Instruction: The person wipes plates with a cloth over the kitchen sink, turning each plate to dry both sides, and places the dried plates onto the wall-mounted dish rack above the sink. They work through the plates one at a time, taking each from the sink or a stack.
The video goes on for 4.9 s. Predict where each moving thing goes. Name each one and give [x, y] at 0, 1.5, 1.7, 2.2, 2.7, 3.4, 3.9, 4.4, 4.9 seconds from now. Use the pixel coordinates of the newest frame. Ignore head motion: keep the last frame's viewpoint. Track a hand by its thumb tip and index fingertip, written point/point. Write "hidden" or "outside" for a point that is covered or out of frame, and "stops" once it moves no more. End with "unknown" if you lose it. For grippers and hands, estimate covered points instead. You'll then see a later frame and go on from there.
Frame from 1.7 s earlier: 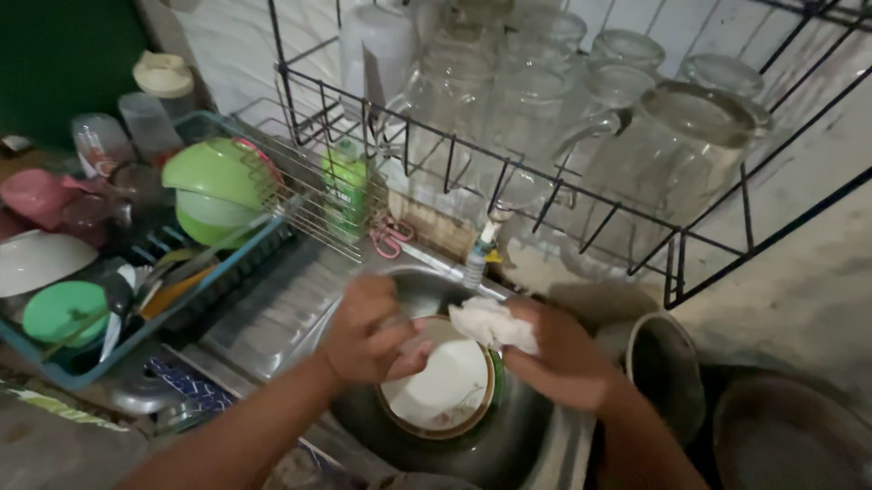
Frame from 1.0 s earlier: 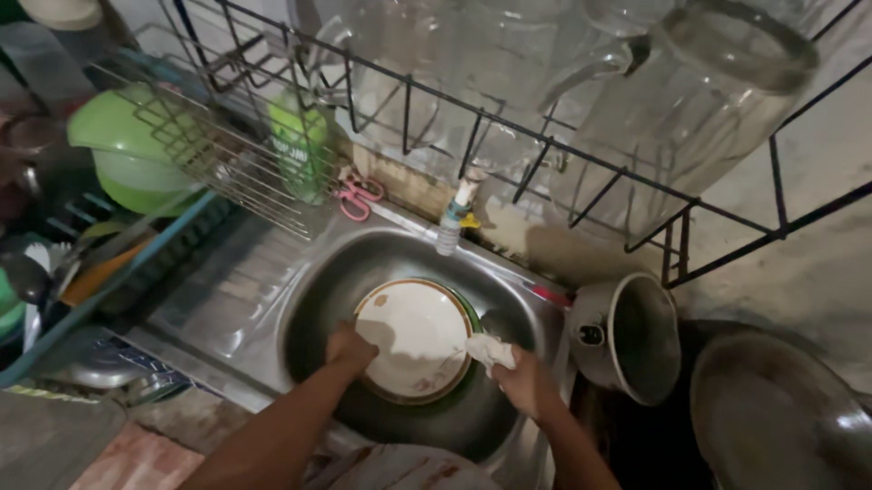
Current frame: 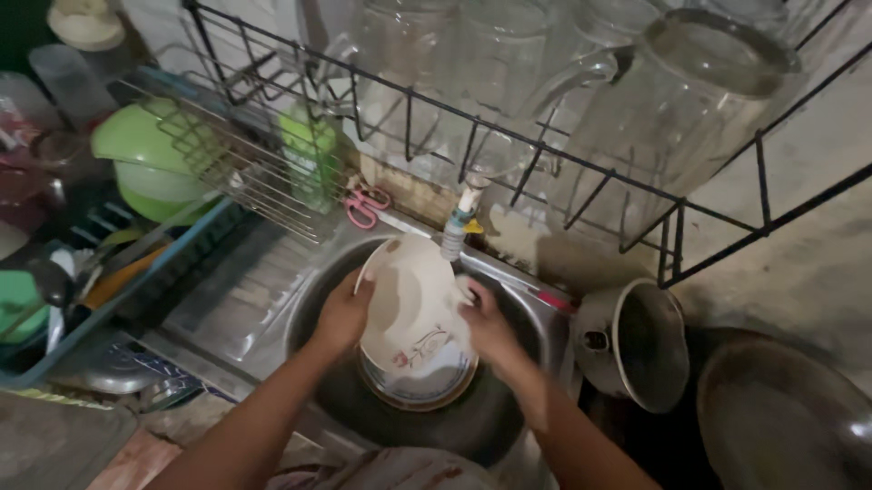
white wiping cloth: [463, 293] [304, 259] [294, 309] [391, 221] [377, 238] [359, 260] [334, 355] [370, 214] [361, 250]
cream plate with flower print: [409, 306] [386, 289] [370, 288] [362, 290] [369, 288] [380, 292] [370, 290] [389, 305] [384, 315]
left hand: [371, 276]/[372, 269] [296, 282]/[327, 275] [281, 287]/[319, 279] [275, 277]/[328, 266] [274, 278]/[321, 267] [299, 285]/[343, 277] [278, 289]/[325, 277] [300, 280]/[347, 277] [299, 288]/[339, 284]
right hand: [460, 304]/[466, 280] [296, 311]/[300, 250] [321, 377]/[295, 330] [398, 286]/[381, 237] [339, 323]/[307, 293] [363, 256]/[367, 250] [330, 361]/[323, 333] [382, 213]/[369, 202] [372, 270]/[365, 225]

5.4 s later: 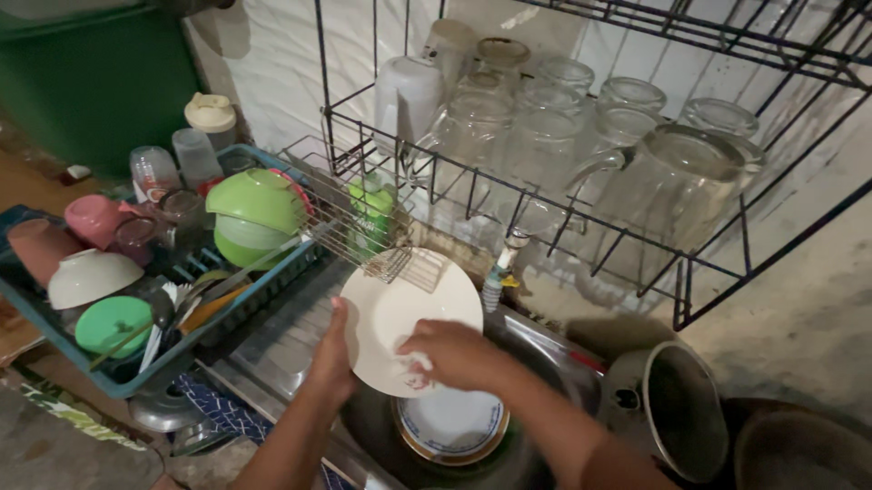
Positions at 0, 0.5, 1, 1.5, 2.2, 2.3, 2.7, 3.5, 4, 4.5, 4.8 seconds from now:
white wiping cloth: [414, 361] [384, 322] [446, 301] [399, 371] [395, 312] [385, 338] [440, 358] [404, 383] [385, 323] [443, 365] [416, 279]
cream plate with flower print: [410, 323] [424, 341] [411, 334] [404, 324] [445, 344] [427, 335] [388, 322] [396, 340] [424, 336] [401, 332] [426, 354]
left hand: [338, 303]/[374, 306] [353, 307]/[387, 312] [347, 306]/[378, 309] [336, 307]/[368, 306] [371, 312]/[403, 313] [358, 311]/[389, 313] [321, 307]/[357, 305] [324, 321]/[363, 321] [352, 309]/[380, 307] [327, 317]/[364, 313] [354, 324]/[388, 325]
right hand: [413, 372]/[402, 357] [392, 324]/[383, 306] [446, 308]/[440, 298] [392, 382]/[385, 365] [399, 322]/[399, 295] [379, 350]/[385, 322] [439, 372]/[431, 355] [411, 396]/[390, 369] [376, 328]/[389, 298] [446, 374]/[433, 354] [442, 313]/[425, 286]

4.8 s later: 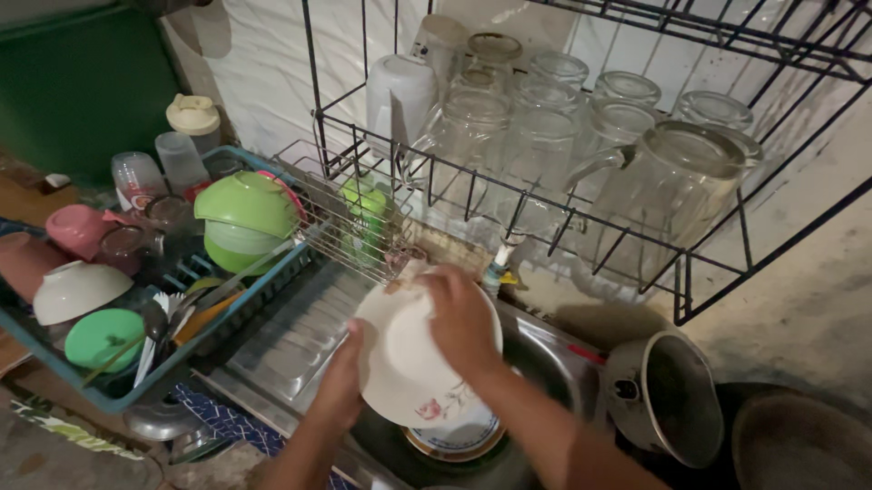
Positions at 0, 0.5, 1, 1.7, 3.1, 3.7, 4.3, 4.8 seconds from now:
white wiping cloth: [414, 276] [440, 393] [460, 396] [490, 286] [437, 245] [428, 340] [423, 346] [349, 368]
cream plate with flower print: [426, 351] [405, 335] [431, 345] [447, 340] [419, 322] [410, 332] [360, 319] [398, 320]
left hand: [353, 323]/[387, 323] [326, 328]/[369, 319] [412, 341]/[418, 342] [434, 355]/[445, 356] [435, 324]/[450, 342] [421, 345]/[448, 368] [385, 333]/[414, 350] [393, 339]/[425, 349]
right hand: [442, 310]/[423, 283] [457, 404]/[439, 386] [447, 412]/[463, 389] [495, 291]/[468, 290] [440, 259]/[439, 234] [418, 368]/[404, 332] [424, 358]/[423, 316] [362, 406]/[333, 365]

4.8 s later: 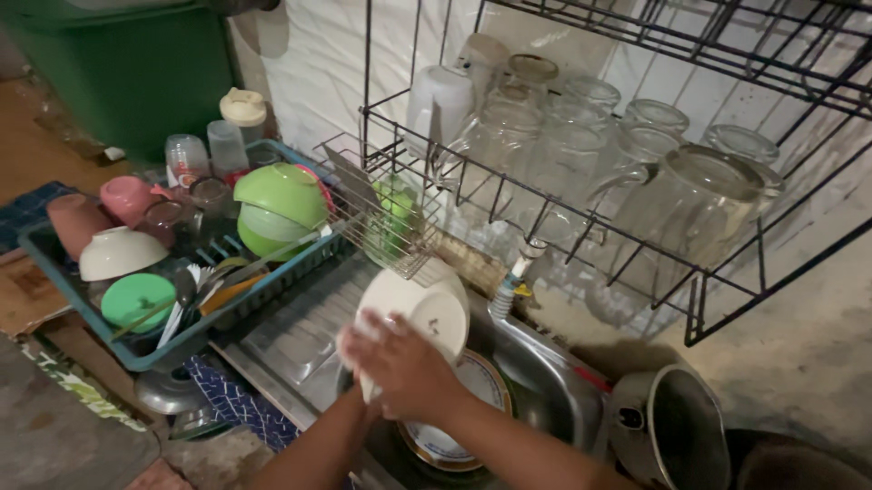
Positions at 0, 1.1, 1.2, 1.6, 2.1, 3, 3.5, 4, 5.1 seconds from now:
white wiping cloth: [365, 357] [414, 301] [447, 293] [470, 325] [463, 324] [448, 323] [379, 370] [440, 311] [508, 444]
cream plate with flower print: [413, 320] [421, 358] [427, 351] [423, 355] [432, 362] [421, 346] [424, 340] [435, 350] [435, 372]
left hand: [406, 338]/[436, 351] [431, 375]/[449, 385] [429, 379]/[447, 389] [427, 384]/[440, 392] [434, 355]/[430, 349] [371, 325]/[388, 321] [358, 317]/[382, 320] [377, 319]/[401, 315] [371, 347]/[395, 341]
right hand: [373, 395]/[350, 352] [416, 331]/[409, 300] [436, 308]/[433, 293] [493, 314]/[466, 315] [450, 348]/[428, 347] [447, 345]/[452, 311] [387, 387]/[379, 344] [431, 318]/[448, 277] [474, 385]/[472, 375]

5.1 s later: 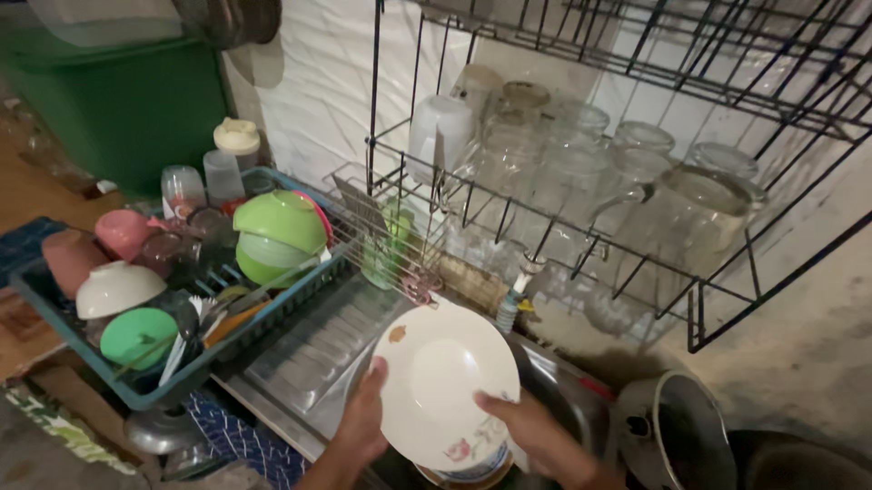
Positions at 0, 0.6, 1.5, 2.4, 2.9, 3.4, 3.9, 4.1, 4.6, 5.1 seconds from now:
white wiping cloth: [519, 455] [559, 374] outside outside outside [587, 280] [531, 419] [511, 455] [508, 489] [524, 369]
cream plate with flower print: [444, 385] [561, 357] hidden outside outside outside hidden hidden hidden hidden
white plate with blue rim pattern: [465, 467] hidden hidden hidden hidden hidden [473, 371] [468, 390] [487, 407] [481, 386]
left hand: [380, 362]/[403, 356] [432, 304]/[428, 264] unknown
right hand: [483, 397]/[480, 388] [665, 329]/[692, 285] outside outside outside outside [504, 372]/[519, 388] [498, 415]/[498, 425] [500, 449]/[489, 468] [521, 367]/[517, 360]

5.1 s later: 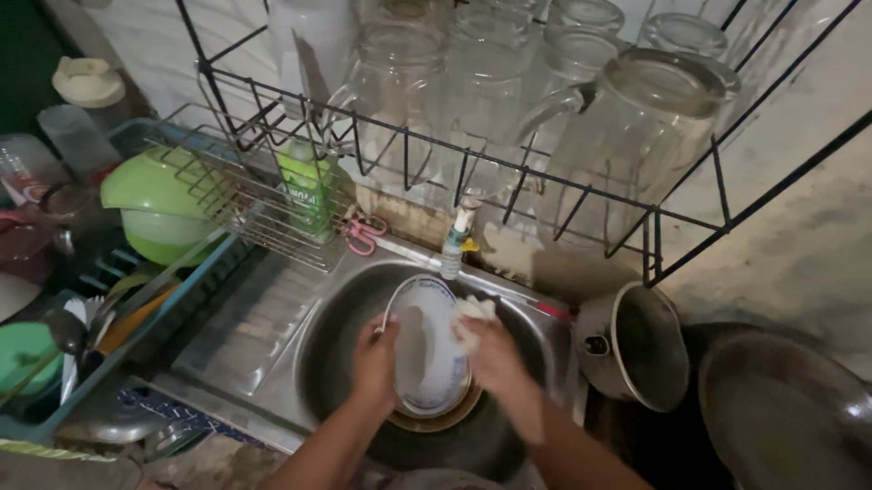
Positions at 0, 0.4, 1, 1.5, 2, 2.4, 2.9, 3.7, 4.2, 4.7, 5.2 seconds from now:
white wiping cloth: [473, 317] [411, 299] [417, 407] [376, 341] [388, 352] [434, 344] [423, 338] [401, 327] [393, 341] [360, 370] [370, 353]
white plate with blue rim pattern: [426, 346] [426, 344] [388, 334] [398, 348] [377, 328] [368, 323] [362, 323] [365, 331] [372, 348] [386, 340] [399, 347]
left hand: [395, 321]/[396, 317] [380, 318]/[394, 317] [323, 320]/[360, 314] [338, 318]/[364, 312] [309, 306]/[342, 299] [309, 290]/[340, 288] [301, 291]/[332, 290] [311, 296]/[343, 297] [311, 317]/[345, 315] [315, 322]/[360, 319] [328, 333]/[361, 324]
right hand: [469, 316]/[464, 308] [401, 312]/[422, 281] [414, 387]/[381, 372] [368, 329]/[386, 284] [391, 363]/[377, 355] [425, 320]/[440, 332] [492, 304]/[493, 315] [394, 356]/[399, 317] [400, 322]/[401, 292] [360, 407]/[347, 362] [344, 406]/[348, 340]

